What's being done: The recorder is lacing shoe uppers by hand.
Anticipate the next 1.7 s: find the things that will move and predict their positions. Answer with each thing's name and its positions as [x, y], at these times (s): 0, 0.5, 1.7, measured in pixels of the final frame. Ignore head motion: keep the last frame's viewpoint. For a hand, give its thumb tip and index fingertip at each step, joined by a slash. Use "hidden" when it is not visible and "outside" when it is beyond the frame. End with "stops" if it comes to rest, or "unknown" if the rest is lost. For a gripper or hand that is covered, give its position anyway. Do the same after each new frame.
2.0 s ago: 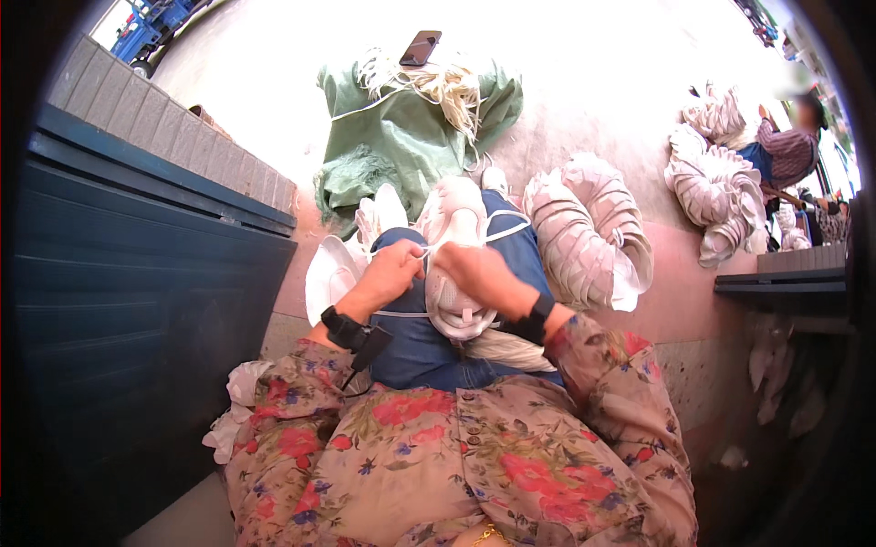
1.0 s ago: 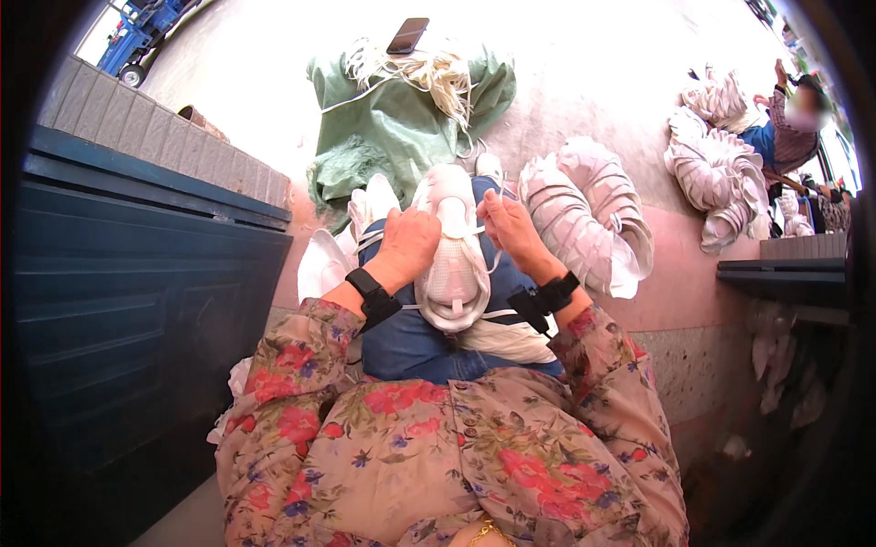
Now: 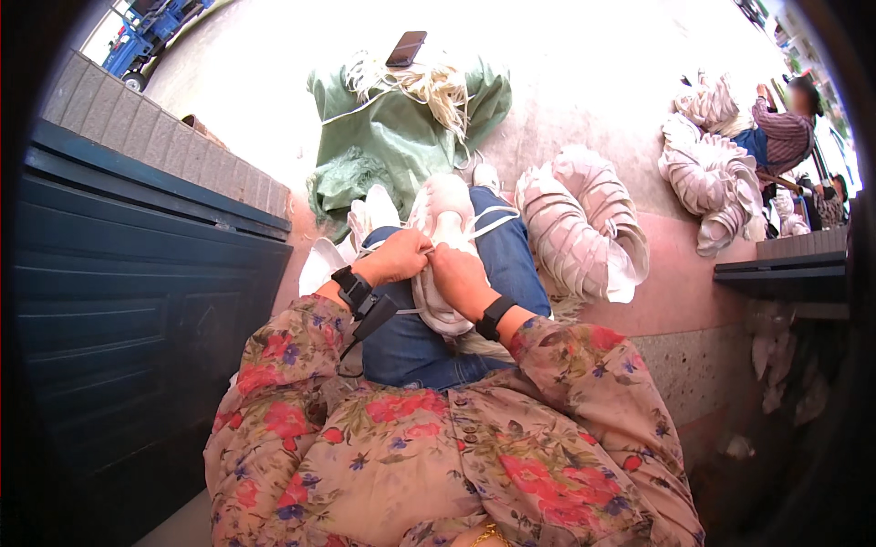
left hand: [422, 259]/[427, 258] [432, 267]/[440, 251] [454, 256]/[454, 254]
right hand: [435, 261]/[443, 261] [459, 285]/[465, 285] [461, 245]/[444, 242]

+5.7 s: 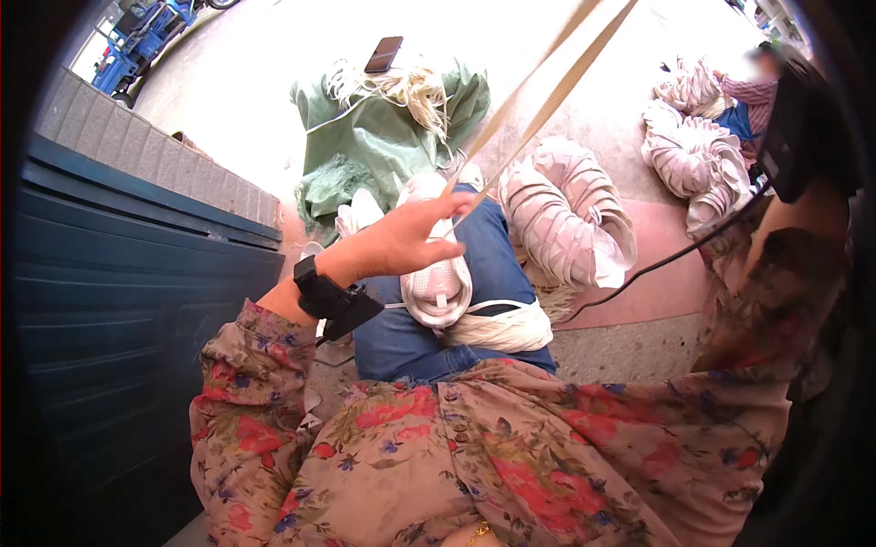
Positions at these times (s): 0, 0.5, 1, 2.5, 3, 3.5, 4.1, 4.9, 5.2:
flat cream shoelace: [476, 171] [482, 158] [475, 144] [426, 245] [428, 245] [430, 245] [429, 248] [439, 237] [442, 233]
left hand: [462, 233]/[468, 209] [445, 227]/[451, 215] [463, 219]/[464, 178] [403, 256]/[403, 256] [405, 245]/[402, 247] [422, 263]/[408, 254] [403, 260]/[404, 262] [429, 237]/[422, 233] [442, 223]/[437, 218]

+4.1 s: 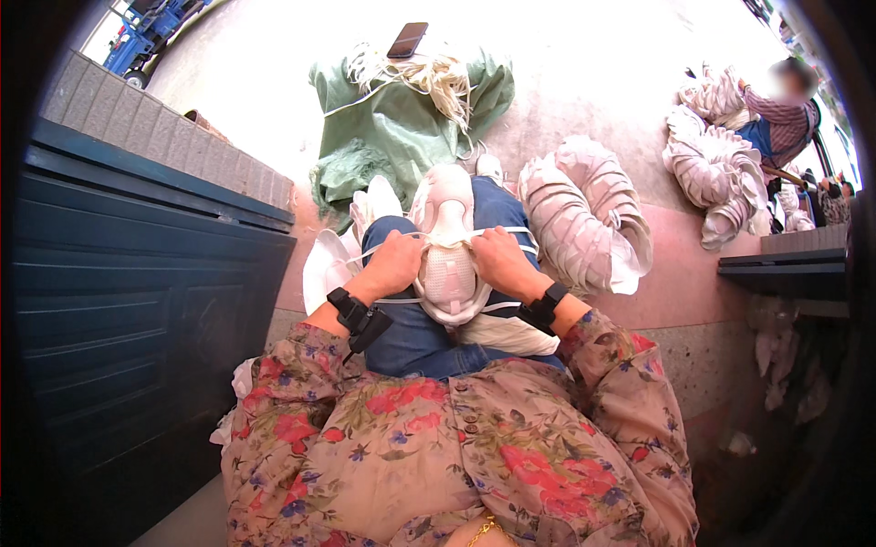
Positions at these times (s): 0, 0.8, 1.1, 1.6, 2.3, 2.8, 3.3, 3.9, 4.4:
pale pink shoe upper: [446, 243] [449, 242] [455, 240] [452, 242] [445, 243] [451, 244] [446, 245] [443, 249] [467, 271]
flat cream shoelace: [446, 242] [458, 231] [462, 230] [476, 241] [433, 234] [455, 236] [434, 229] [452, 236] [563, 241]
left hand: [419, 253]/[420, 255] [447, 231]/[440, 227] [462, 218]/[456, 212] [434, 236]/[435, 229] [416, 220]/[419, 212] [416, 216]/[421, 205] [414, 218]/[416, 208] [412, 219]/[416, 210] [493, 255]/[501, 249]
right hand: [479, 257]/[480, 252] [472, 258]/[467, 251] [498, 237]/[491, 232] [644, 171]/[635, 176] [437, 250]/[442, 249] [486, 204]/[493, 214] [440, 245]/[447, 245] [715, 140]/[721, 181] unknown

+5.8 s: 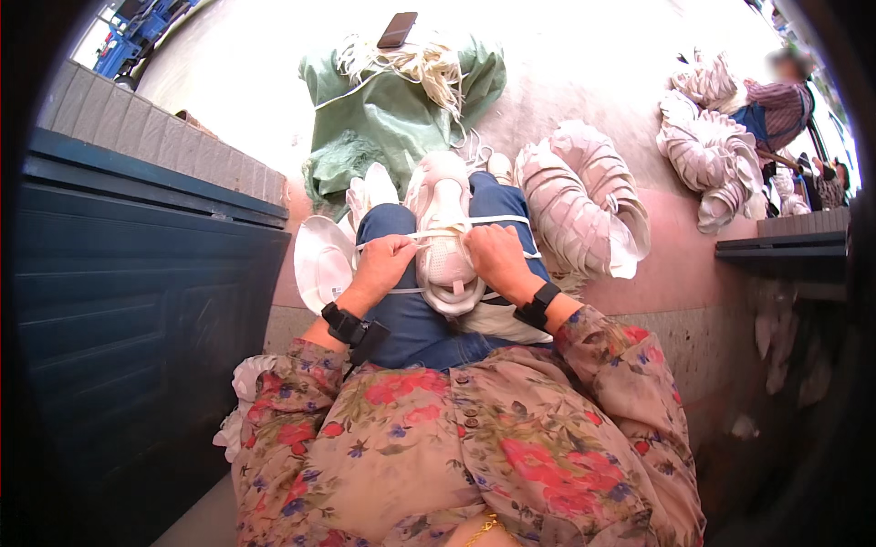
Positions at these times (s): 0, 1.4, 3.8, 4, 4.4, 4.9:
flat cream shoelace: [441, 232] [443, 231] [475, 233] [453, 225] [444, 229] [442, 226]
left hand: [414, 247]/[414, 248] [413, 233]/[412, 238] [438, 224]/[432, 224] [433, 251]/[422, 246] [423, 256]/[414, 246] [425, 248]/[425, 242]
right hand: [473, 244]/[475, 246] [470, 240]/[472, 238] [736, 125]/[729, 149] [488, 211]/[484, 220] [435, 249]/[438, 250] [432, 254]/[435, 247]

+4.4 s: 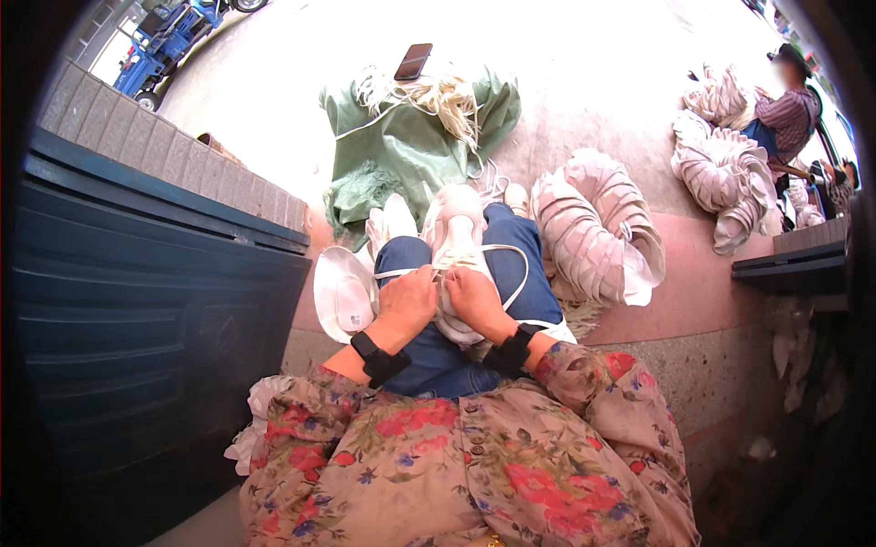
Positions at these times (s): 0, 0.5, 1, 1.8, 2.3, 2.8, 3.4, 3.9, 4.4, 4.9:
flat cream shoelace: [457, 261] [456, 258] [469, 273] [493, 276] [499, 277] [459, 271] [468, 270] stops
left hand: [437, 287]/[429, 277] [438, 279]/[439, 273] [446, 263]/[442, 252] [440, 250]/[442, 250] [455, 277]/[456, 273] [215, 166]/[231, 171] [454, 280]/[449, 278] [462, 276]/[460, 280] [466, 273]/[459, 275] [462, 206]/[463, 204]
right hand: [449, 280]/[452, 281] [446, 285]/[449, 278] [528, 311]/[529, 317] [792, 277]/[789, 286] [787, 285]/[783, 291] [519, 262]/[515, 254] [497, 297]/[506, 301] [482, 288]/[478, 265] [480, 265]/[486, 252] [503, 238]/[498, 243]

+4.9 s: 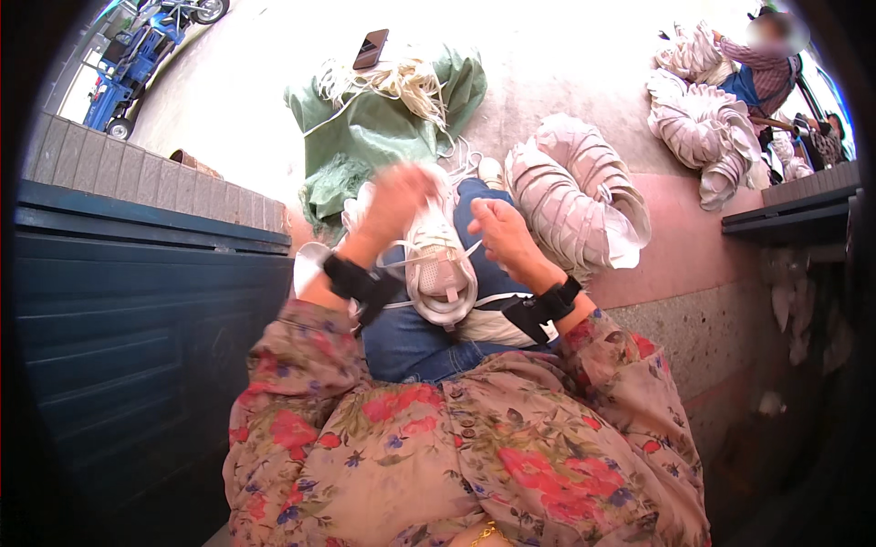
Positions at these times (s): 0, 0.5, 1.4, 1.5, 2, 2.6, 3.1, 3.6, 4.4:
flat cream shoelace: [437, 243] [426, 243] [427, 241] [428, 241] [431, 243] [435, 250] [417, 251] [448, 251] [434, 253]
left hand: [424, 183]/[425, 182] [203, 125]/[215, 121] [205, 124]/[217, 119] [219, 122]/[229, 116] [412, 252]/[418, 244] [330, 250]/[328, 230] [243, 301]/[240, 293] [396, 275]/[401, 259] [341, 263]/[339, 256]
right hand: [474, 211]/[470, 217] [463, 257]/[458, 251] [460, 251]/[460, 249] [452, 252]/[452, 251] [442, 253]/[440, 243] [466, 223]/[465, 209] [429, 246]/[427, 226] [650, 208]/[650, 206] [525, 206]/[516, 195]

